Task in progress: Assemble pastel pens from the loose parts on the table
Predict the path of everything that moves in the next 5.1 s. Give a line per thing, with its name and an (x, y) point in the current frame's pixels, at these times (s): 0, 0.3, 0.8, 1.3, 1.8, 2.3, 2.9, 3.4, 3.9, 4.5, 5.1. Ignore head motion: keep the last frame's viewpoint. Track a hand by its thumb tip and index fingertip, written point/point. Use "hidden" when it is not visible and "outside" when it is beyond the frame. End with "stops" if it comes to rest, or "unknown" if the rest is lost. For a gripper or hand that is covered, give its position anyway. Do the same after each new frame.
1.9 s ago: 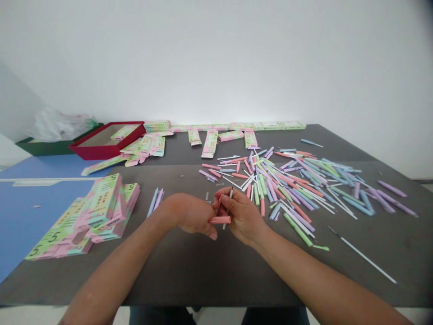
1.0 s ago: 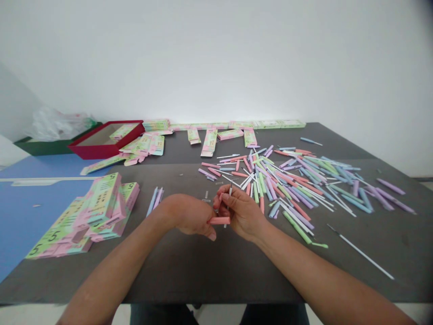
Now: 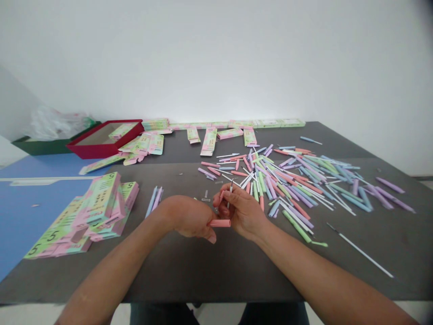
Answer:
pink pen barrel: (220, 223) (220, 224) (222, 226) (222, 230) (223, 237) (220, 233) (217, 229) (217, 228) (217, 228) (218, 230) (219, 233)
white ink refill: (230, 197) (230, 198) (230, 198) (227, 200) (226, 210) (229, 219) (229, 220) (231, 208) (230, 206) (231, 205) (242, 199)
small pink pen part: (221, 198) (222, 198) (226, 196) (222, 206) (221, 210) (217, 209) (215, 211) (221, 197) (224, 195) (227, 193) (237, 189)
left hand: (213, 241)/(203, 236) (214, 242)/(203, 237) (215, 243)/(204, 240) (215, 247)/(201, 244) (215, 256)/(202, 251) (215, 251)/(200, 248) (210, 250)/(198, 245) (211, 245)/(202, 241) (211, 244)/(202, 240) (210, 246)/(207, 238) (212, 250)/(215, 237)
right hand: (224, 194)/(226, 194) (226, 190)/(225, 194) (230, 189)/(227, 189) (226, 199)/(221, 197) (223, 200)/(221, 208) (221, 197)/(215, 208) (218, 202)/(212, 211) (230, 190)/(220, 195) (229, 187)/(222, 195) (228, 184)/(224, 194) (234, 181)/(234, 186)

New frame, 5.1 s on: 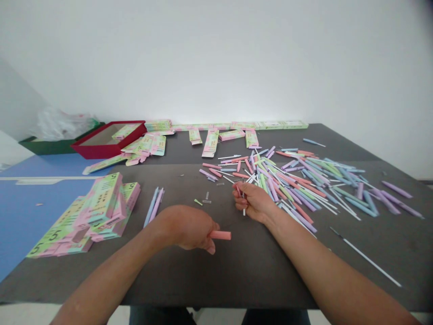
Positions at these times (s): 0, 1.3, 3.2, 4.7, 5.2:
pink pen barrel: (220, 236) (223, 242) hidden hidden (240, 274)
white ink refill: (244, 201) (267, 169) hidden hidden hidden
small pink pen part: (238, 190) (260, 164) hidden hidden hidden
right hand: (235, 183)/(235, 188) (257, 170)/(253, 168) (217, 186)/(221, 188) (218, 197)/(218, 193) (224, 186)/(225, 188)

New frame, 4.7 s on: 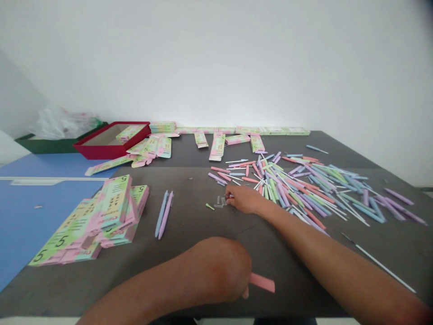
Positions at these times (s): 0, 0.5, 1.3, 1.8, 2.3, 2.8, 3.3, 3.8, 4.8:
pink pen barrel: hidden (261, 281) (253, 276) (250, 270) stops
right hand: (228, 201)/(228, 197) (235, 190)/(235, 192) (270, 195)/(263, 193) (298, 181)/(289, 177) (290, 185)/(287, 183) (296, 190)/(297, 186) (297, 195)/(297, 194) (309, 191)/(304, 192) (309, 204)/(313, 197)

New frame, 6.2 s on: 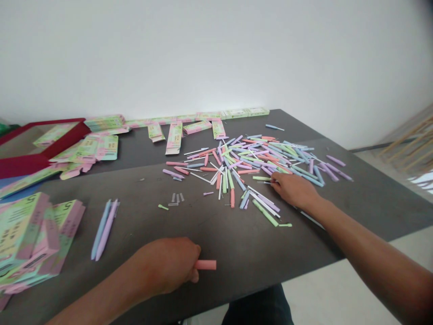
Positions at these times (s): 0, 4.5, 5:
long white ink refill: (313, 220) (329, 221) hidden
right hand: (273, 183)/(274, 184) (322, 221)/(325, 214) (288, 176)/(289, 176)

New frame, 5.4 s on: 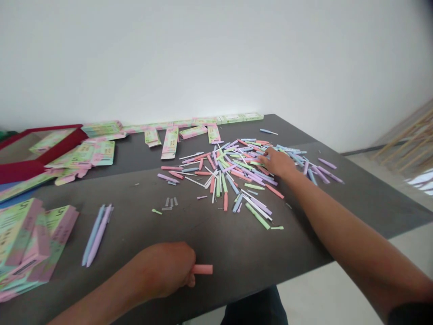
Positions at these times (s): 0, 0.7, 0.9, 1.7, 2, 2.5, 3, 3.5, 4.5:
left hand: (188, 280)/(184, 280) (190, 294)/(183, 286) (190, 291)/(183, 285) (190, 291)/(184, 286) (188, 291)/(185, 286) (188, 293)/(184, 284) (186, 296)/(181, 288) (186, 298)/(181, 286) (183, 299)/(184, 289)
right hand: (260, 157)/(265, 155) (242, 164)/(248, 159) (239, 169)/(241, 163) (232, 169)/(233, 163) (234, 170)/(232, 166) (213, 162)/(214, 154) (233, 159)/(231, 157) (210, 160)/(214, 156) (196, 162)/(197, 160)

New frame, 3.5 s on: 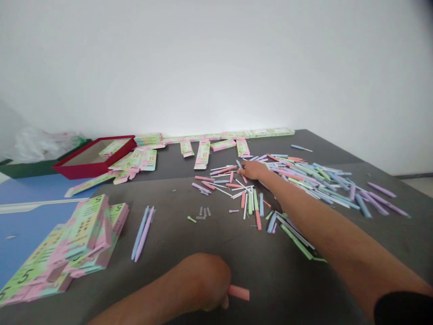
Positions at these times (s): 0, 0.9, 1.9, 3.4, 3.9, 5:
pink pen barrel: (239, 292) (239, 293) (237, 291) (237, 294) (227, 273) (229, 277)
left hand: (222, 314)/(215, 299) (220, 315)/(218, 304) (221, 311)/(215, 298) (222, 313)/(215, 301) (212, 287)/(209, 282) (213, 294)/(209, 289)
right hand: (239, 172)/(243, 168) (226, 173)/(226, 170) (247, 161)/(249, 162) (250, 187)/(249, 183) (264, 193)/(262, 193) (251, 201)/(246, 200)

